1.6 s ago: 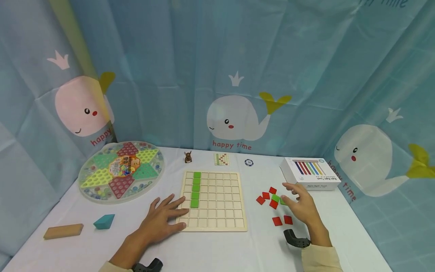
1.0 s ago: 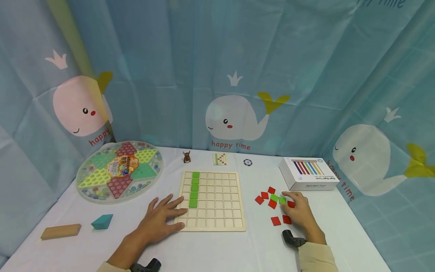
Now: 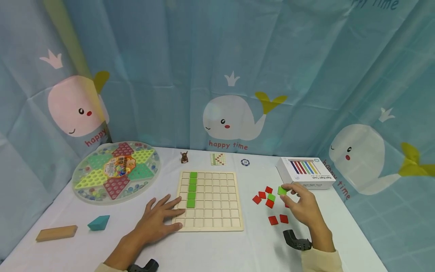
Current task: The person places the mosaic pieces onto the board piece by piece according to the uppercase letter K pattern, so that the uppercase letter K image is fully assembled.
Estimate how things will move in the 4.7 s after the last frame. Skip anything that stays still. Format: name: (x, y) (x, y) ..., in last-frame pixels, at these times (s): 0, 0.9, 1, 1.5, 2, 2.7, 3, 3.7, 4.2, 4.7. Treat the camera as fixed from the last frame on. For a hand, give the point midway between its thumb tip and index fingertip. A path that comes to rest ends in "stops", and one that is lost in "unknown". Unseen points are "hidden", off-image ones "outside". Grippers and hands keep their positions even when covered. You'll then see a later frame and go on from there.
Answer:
green square tile: (282, 191) (246, 191) (238, 193) (207, 201) (192, 209) (190, 212) stops
right hand: (279, 193) (241, 195) (232, 196) (200, 204) (186, 211) (184, 215) (188, 208) (253, 178) (273, 189) (275, 195)

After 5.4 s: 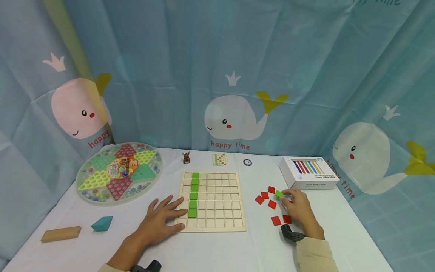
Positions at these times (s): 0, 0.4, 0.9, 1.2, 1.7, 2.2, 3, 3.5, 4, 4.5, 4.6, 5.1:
green square tile: (279, 194) (286, 184) (265, 188) (244, 192) (211, 202) (195, 218) (191, 222) stops
right hand: (279, 197) (287, 187) (265, 191) (243, 197) (208, 205) (192, 220) (189, 225) (198, 215) (247, 201) (288, 199) (290, 199) (291, 204)

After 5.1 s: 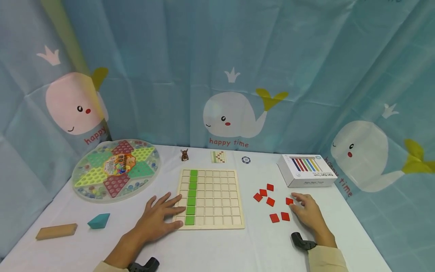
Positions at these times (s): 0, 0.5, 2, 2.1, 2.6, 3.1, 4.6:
red square tile: (290, 201) (292, 195) (235, 166) (234, 166) (226, 169) (225, 173) (224, 174)
right hand: (289, 202) (290, 198) (230, 168) (229, 168) (222, 170) (220, 173) (269, 192)

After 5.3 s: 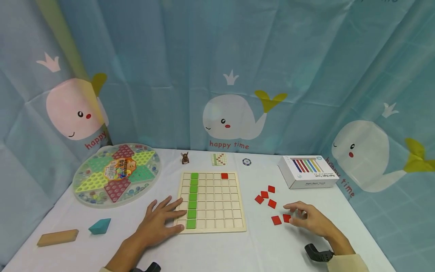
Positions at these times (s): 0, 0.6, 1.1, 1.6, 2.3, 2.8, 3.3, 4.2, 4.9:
red square tile: (287, 218) (288, 218) (286, 211) (266, 197) (234, 179) (219, 179) (217, 183) stops
right hand: (284, 216) (284, 221) (281, 213) (262, 200) (228, 181) (214, 181) (212, 183) (234, 180) (270, 206)

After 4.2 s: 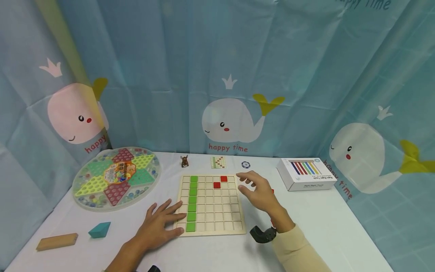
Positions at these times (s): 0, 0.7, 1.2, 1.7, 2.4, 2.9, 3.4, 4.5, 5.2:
red square tile: (276, 221) (276, 221) (276, 221) (276, 222) (282, 214) (273, 197) (245, 190) (210, 190) (209, 192)
right hand: (233, 182) (269, 207) (273, 222) (273, 226) (276, 216) (271, 201) (241, 192) (206, 191) (207, 189)

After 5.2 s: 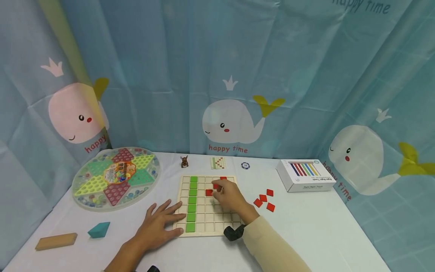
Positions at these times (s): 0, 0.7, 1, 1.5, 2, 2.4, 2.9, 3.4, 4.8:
red square tile: (271, 207) (271, 207) (271, 207) (271, 207) (270, 206) (274, 202) (275, 195) (251, 189) (202, 200)
right hand: (207, 189) (240, 189) (256, 192) (265, 199) (269, 210) (273, 205) (273, 198) (248, 192) (198, 201)

